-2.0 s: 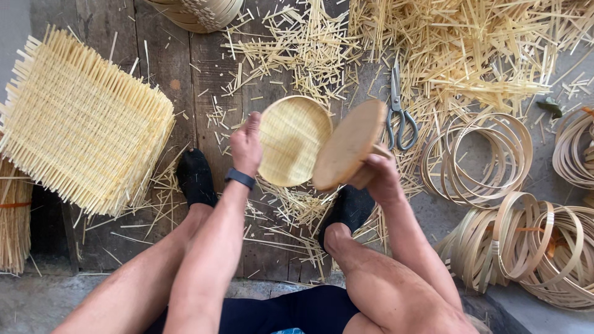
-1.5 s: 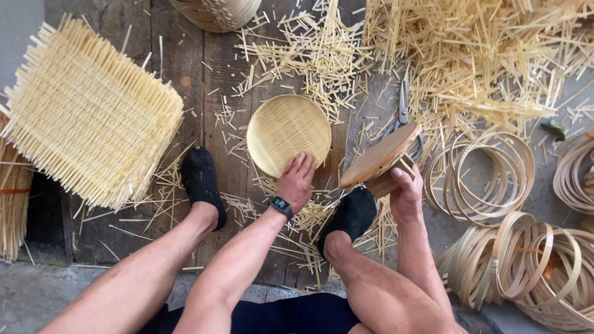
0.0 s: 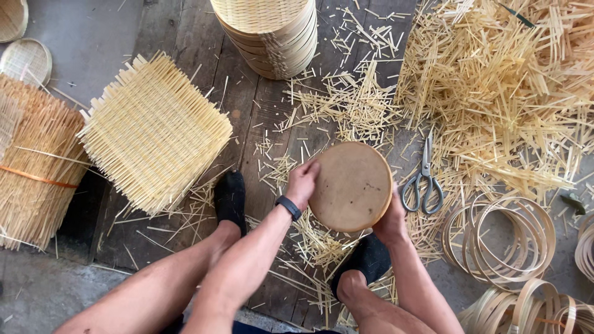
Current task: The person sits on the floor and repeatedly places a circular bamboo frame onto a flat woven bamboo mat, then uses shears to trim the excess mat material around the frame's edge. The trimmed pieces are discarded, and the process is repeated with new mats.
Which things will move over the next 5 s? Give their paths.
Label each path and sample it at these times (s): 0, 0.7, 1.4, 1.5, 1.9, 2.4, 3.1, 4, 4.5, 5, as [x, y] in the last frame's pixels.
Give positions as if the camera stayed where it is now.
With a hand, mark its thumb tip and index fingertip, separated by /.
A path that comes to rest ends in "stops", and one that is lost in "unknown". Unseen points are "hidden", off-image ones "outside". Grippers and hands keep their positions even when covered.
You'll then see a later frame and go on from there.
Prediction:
round wooden mold with handle: [350, 186] [335, 167] [335, 167] [335, 167] [335, 167] hidden hidden hidden hidden hidden
woven bamboo mat: [155, 133] [150, 122] [162, 121] [155, 122] [241, 99] [339, 169] [334, 160] [344, 164] stops
circular bamboo frame: hidden hidden hidden hidden hidden [514, 224] [539, 232] [422, 221] [364, 207] [342, 179]
left hand: [323, 161]/[318, 153] [174, 148]/[166, 135] [132, 162]/[131, 164] [118, 155]/[117, 157] [185, 122]/[179, 122] [301, 166]/[284, 149] [299, 154]/[265, 126] [333, 148]/[350, 158] [306, 143]/[315, 161] [287, 143]/[294, 156]
right hand: [390, 188]/[371, 178] [377, 199]/[369, 200] [375, 200]/[368, 200] [376, 200]/[368, 201] [407, 188]/[391, 185] [374, 186]/[380, 178] [486, 237]/[492, 239] [509, 216]/[472, 209] [453, 167]/[435, 183] [411, 175]/[403, 172]

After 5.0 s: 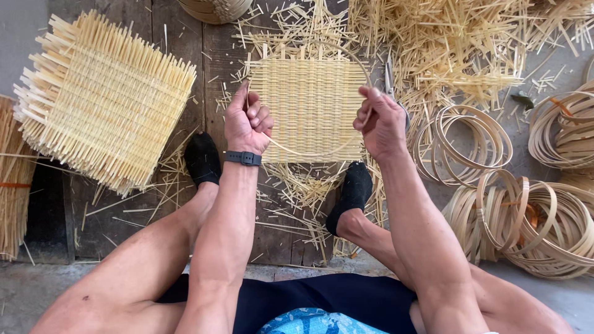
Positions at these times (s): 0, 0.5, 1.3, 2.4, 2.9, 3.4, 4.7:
woven bamboo mat: [307, 108] [307, 108] [307, 108] [316, 109] [315, 104] [315, 103] [318, 85]
circular bamboo frame: [309, 98] [302, 113] [305, 112] [310, 106] [311, 100] [312, 100] [326, 78]
left hand: [242, 83]/[253, 97] [258, 113]/[255, 103] [263, 111]/[260, 108] [305, 73]/[308, 62] [302, 71]/[304, 61] [301, 66]/[301, 61] [313, 92]/[301, 76]
right hand: [375, 89]/[367, 90] [344, 111]/[349, 105] [346, 114]/[351, 109] [293, 159]/[287, 106] [294, 151]/[288, 108] [297, 134]/[286, 104] [394, 63]/[400, 76]

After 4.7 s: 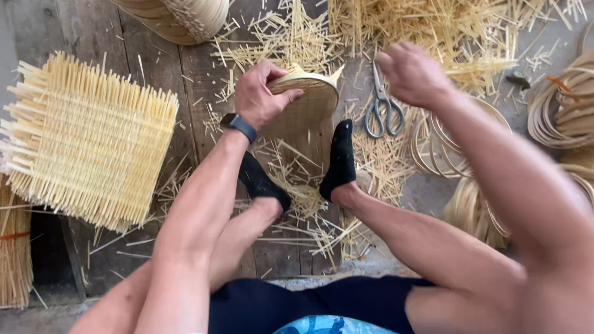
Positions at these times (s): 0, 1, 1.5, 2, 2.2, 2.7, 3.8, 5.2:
round wooden mold with handle: [304, 105] [300, 137] [303, 143] [305, 147] [305, 148] [307, 148] [300, 151] [299, 151]
woven bamboo mat: [303, 88] [297, 136] [300, 144] [301, 145] [300, 146] [300, 146] [297, 150] [295, 152]
circular bamboo frame: [303, 91] [295, 139] [298, 145] [300, 146] [299, 148] [301, 147] [298, 151] [295, 152]
gray-handled metal shears: [381, 98] [386, 128] [354, 126] [355, 123] [352, 123] [357, 122] [339, 121] [345, 120]
left hand: [296, 100]/[282, 85] [312, 154]/[286, 107] [319, 156]/[298, 118] [306, 168]/[310, 119] [309, 169]/[312, 118] [306, 167]/[308, 118] [310, 173]/[325, 144] [323, 158]/[309, 119]
right hand: [376, 62]/[385, 73] [373, 146]/[385, 145] [361, 131]/[373, 126] [362, 128]/[373, 121] [364, 126]/[375, 120] [366, 128]/[378, 122] [361, 127]/[367, 113] [355, 130]/[366, 116]

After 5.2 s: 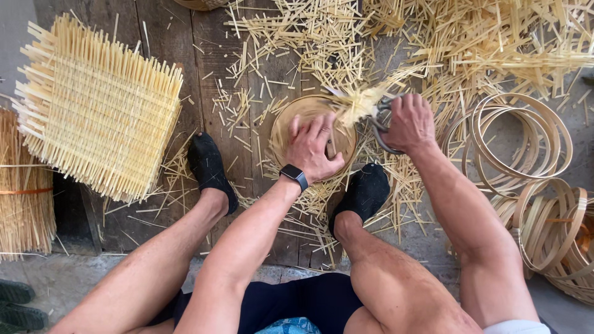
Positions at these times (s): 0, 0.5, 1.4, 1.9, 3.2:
round wooden mold with handle: [317, 139] [321, 143] [321, 143] [327, 146] [336, 131]
woven bamboo mat: [314, 139] [318, 143] [318, 143] [326, 146] [323, 118]
circular bamboo frame: [314, 139] [318, 143] [318, 143] [326, 146] [324, 120]
gray-handled metal shears: [376, 110] [427, 85] [433, 85] stops
left hand: [339, 155]/[329, 111] [330, 133]/[320, 94] [302, 97]/[298, 92] [298, 122]/[291, 116] [291, 124]/[298, 115]
right hand: [385, 124]/[401, 109] [408, 109]/[435, 108] [481, 3]/[480, 3] [367, 142]/[368, 141] [358, 136]/[350, 122]

